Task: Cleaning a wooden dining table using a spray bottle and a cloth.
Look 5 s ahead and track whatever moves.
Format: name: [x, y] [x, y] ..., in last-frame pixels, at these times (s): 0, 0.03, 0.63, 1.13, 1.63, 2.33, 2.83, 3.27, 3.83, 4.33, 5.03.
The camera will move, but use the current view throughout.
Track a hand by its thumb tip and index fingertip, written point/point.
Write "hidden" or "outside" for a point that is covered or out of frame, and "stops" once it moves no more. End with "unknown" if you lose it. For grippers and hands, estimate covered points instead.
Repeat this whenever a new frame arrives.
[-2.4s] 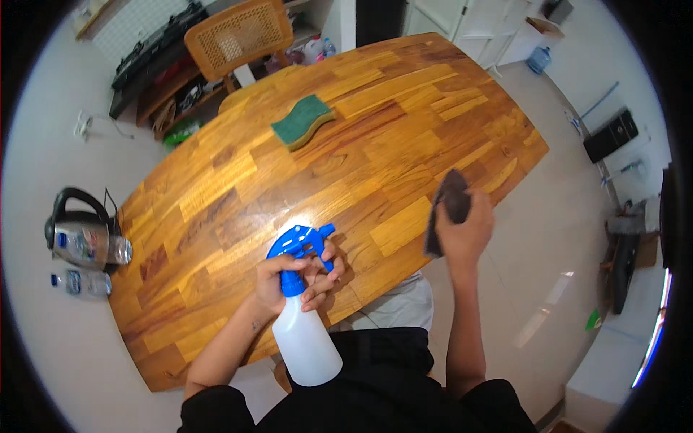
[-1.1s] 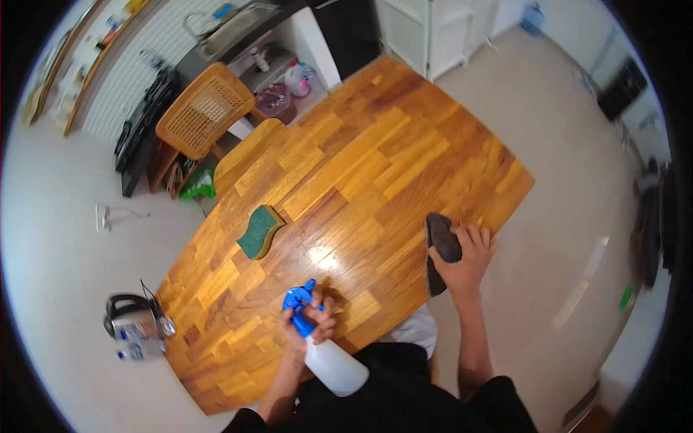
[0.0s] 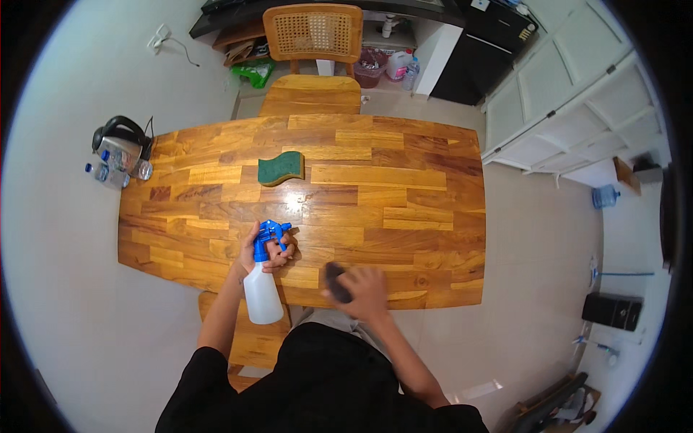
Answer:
white spray bottle with blue trigger: [263, 277] [263, 278] [295, 316] [333, 343] [360, 349] [354, 348] [340, 357] [336, 357] [331, 358] [315, 365] [336, 351]
dark gray cloth: [338, 284] [328, 290] [424, 254] [378, 255] [355, 289] [382, 296] [315, 261] [396, 276] [326, 262] [406, 269] [397, 288]
left hand: [254, 217]/[281, 241] [254, 216]/[281, 240] [294, 261]/[312, 277] [340, 287]/[347, 303] [331, 318]/[345, 317] [299, 320]/[322, 314] [313, 324]/[320, 314] [331, 327]/[339, 313] [329, 342]/[331, 316] [314, 354]/[318, 324] [329, 338]/[342, 311]
right hand: [329, 293]/[341, 279] [327, 298]/[335, 284] [419, 251]/[431, 244] [377, 259]/[383, 243] [361, 295]/[354, 280] [387, 302]/[381, 287] [322, 267]/[319, 246] [399, 290]/[403, 270] [333, 271]/[331, 253] [403, 274]/[411, 263] [397, 305]/[401, 285]

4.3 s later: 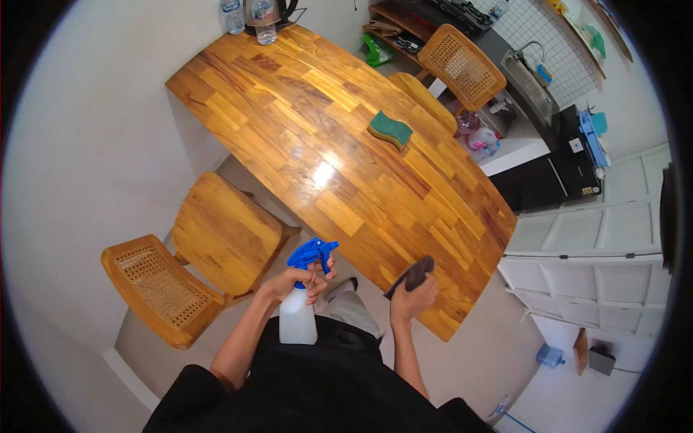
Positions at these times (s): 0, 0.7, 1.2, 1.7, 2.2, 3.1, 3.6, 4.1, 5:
white spray bottle with blue trigger: [298, 302] [330, 300] [304, 314] [336, 323] [359, 334] [355, 335] [360, 332] [362, 323] [369, 332]
dark gray cloth: [415, 275] [394, 286] [361, 229] [373, 256] [415, 301] [404, 301] [370, 247] [417, 307] [431, 296]
left hand: [308, 290]/[329, 266] [333, 284]/[359, 268] [298, 283]/[310, 268] [345, 281]/[351, 282] [382, 301]/[385, 302] [363, 304]/[371, 297] [367, 300]/[376, 291] [376, 292]/[383, 285] [390, 305]/[396, 300]
right hand: [408, 278]/[422, 272] [383, 301]/[401, 285] [358, 244]/[373, 227] [377, 270]/[385, 250] [410, 315]/[423, 301] [400, 318]/[413, 300] [371, 261]/[383, 241] [415, 315]/[425, 302] [423, 303]/[440, 292]

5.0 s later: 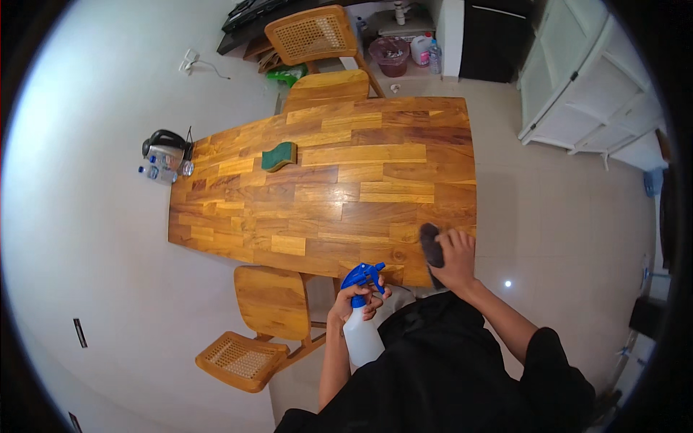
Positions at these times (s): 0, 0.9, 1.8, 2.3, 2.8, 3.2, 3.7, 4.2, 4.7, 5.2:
white spray bottle with blue trigger: [360, 325] [346, 335] [355, 331] [361, 333] [363, 334] [368, 344] [367, 374] [377, 366] [376, 361] [371, 355]
dark gray cloth: [432, 250] [407, 239] [343, 257] [385, 276] [347, 252] [391, 266] [316, 247] [413, 255] [352, 246] [370, 270]
left hand: [365, 291]/[379, 281] [330, 310]/[344, 292] [340, 311]/[351, 291] [349, 313]/[361, 293] [350, 314]/[361, 295] [356, 324]/[370, 304] [348, 363]/[352, 341] [359, 351]/[364, 331] [358, 348]/[362, 328] [351, 339]/[355, 321]
right hand: [430, 261]/[436, 240] [405, 251]/[409, 230] [348, 266]/[344, 248] [398, 278]/[386, 269] [361, 260]/[353, 243] [402, 274]/[392, 258] [326, 249]/[308, 236] [415, 263]/[410, 245] [353, 251]/[347, 233] [377, 277]/[367, 264]

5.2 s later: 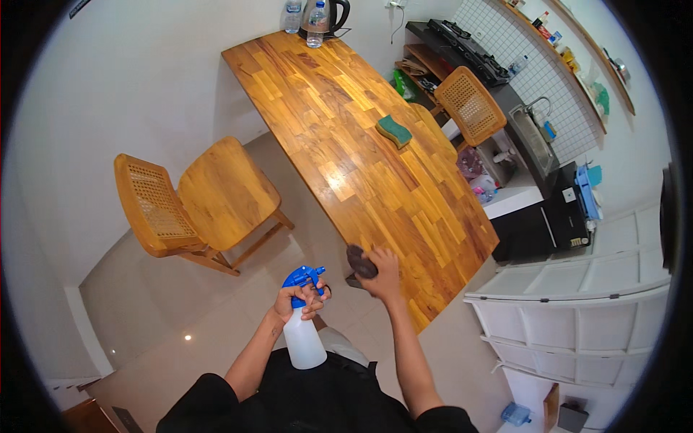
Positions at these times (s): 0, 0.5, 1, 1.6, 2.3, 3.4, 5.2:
white spray bottle with blue trigger: [302, 326] [296, 339] [321, 343] [338, 350] [362, 349] [374, 350] [361, 357]
dark gray cloth: [361, 263] [365, 246] [403, 314] [385, 261] [411, 303] [371, 284] [383, 264]
left hand: [299, 298]/[316, 287] [293, 313]/[311, 302] [323, 317]/[341, 308] [338, 324]/[354, 312] [371, 320]/[382, 311] [370, 322]/[382, 305] [361, 333]/[376, 323]
right hand: [358, 273]/[364, 258] [361, 250]/[372, 241] [393, 316]/[406, 311] [385, 262]/[397, 256] [407, 307]/[418, 298] [367, 291]/[378, 276] [384, 274]/[396, 261]

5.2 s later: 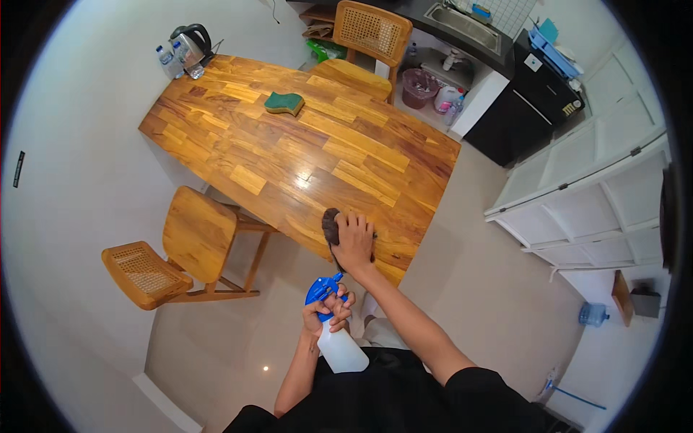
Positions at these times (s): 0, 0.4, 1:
white spray bottle with blue trigger: [335, 334] [330, 325] [324, 315]
dark gray cloth: [331, 231] [383, 258] [350, 236]
left hand: [323, 311]/[339, 294] [322, 299]/[340, 285] [316, 285]/[334, 270]
right hand: [339, 240]/[342, 222] [382, 266]/[389, 251] [355, 241]/[361, 224]

